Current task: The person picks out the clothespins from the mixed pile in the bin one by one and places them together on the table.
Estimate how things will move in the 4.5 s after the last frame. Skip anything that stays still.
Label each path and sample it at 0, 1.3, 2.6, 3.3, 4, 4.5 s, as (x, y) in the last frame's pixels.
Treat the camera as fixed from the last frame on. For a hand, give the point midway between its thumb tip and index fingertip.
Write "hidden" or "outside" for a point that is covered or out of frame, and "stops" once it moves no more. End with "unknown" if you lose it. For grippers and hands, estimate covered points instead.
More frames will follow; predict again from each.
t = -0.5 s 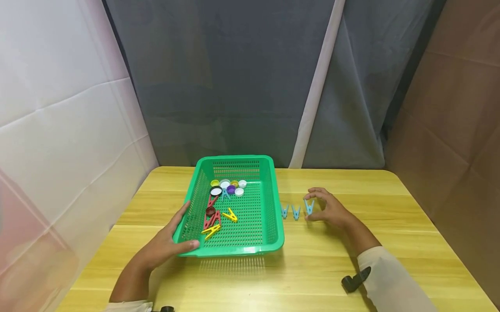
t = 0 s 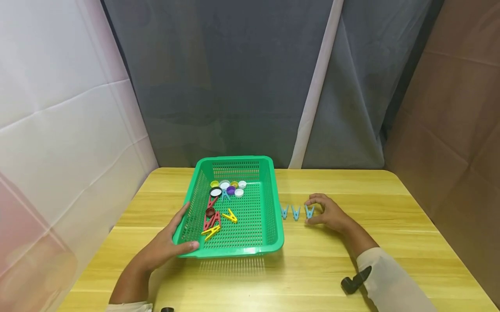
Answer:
right hand: (294, 212) (292, 214) (291, 213) (292, 201) (274, 180) (245, 167)

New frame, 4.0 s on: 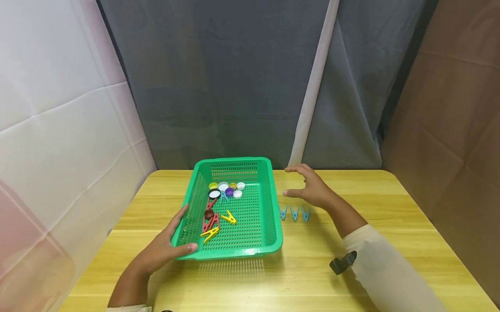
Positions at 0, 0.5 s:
right hand: (273, 181) (244, 169)

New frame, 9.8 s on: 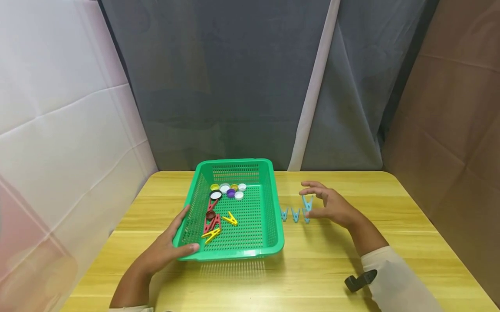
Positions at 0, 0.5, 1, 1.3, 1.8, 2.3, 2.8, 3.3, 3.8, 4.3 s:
light blue clothespin: (308, 205) (318, 209) (319, 213) stops
right hand: (291, 204) (301, 209) (303, 212) (302, 213) (302, 216) (302, 217) (301, 215) (301, 207) (291, 192) (266, 177)

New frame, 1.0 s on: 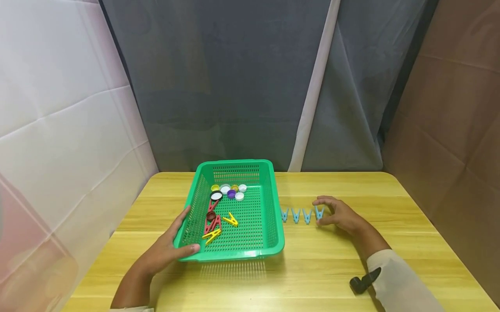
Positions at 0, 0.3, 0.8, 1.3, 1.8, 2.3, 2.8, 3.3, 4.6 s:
right hand: (303, 213) (303, 214) (302, 216) (302, 218) (302, 216) (301, 208) (291, 193) (266, 178) (211, 213)

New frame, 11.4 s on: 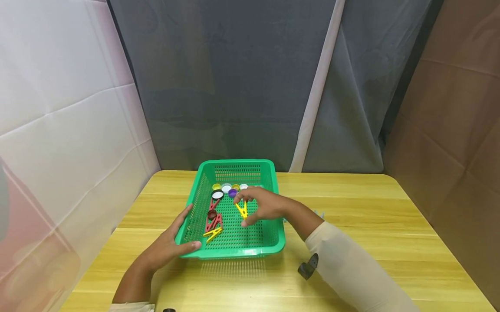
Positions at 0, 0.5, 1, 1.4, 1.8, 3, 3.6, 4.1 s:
yellow clothespin: (242, 210) (256, 212) (277, 208) (292, 209) (293, 213) (287, 229) (287, 231) (288, 233)
right hand: (228, 214) (239, 215) (261, 209) (275, 209) (278, 214) (273, 230) (272, 233) (273, 235)

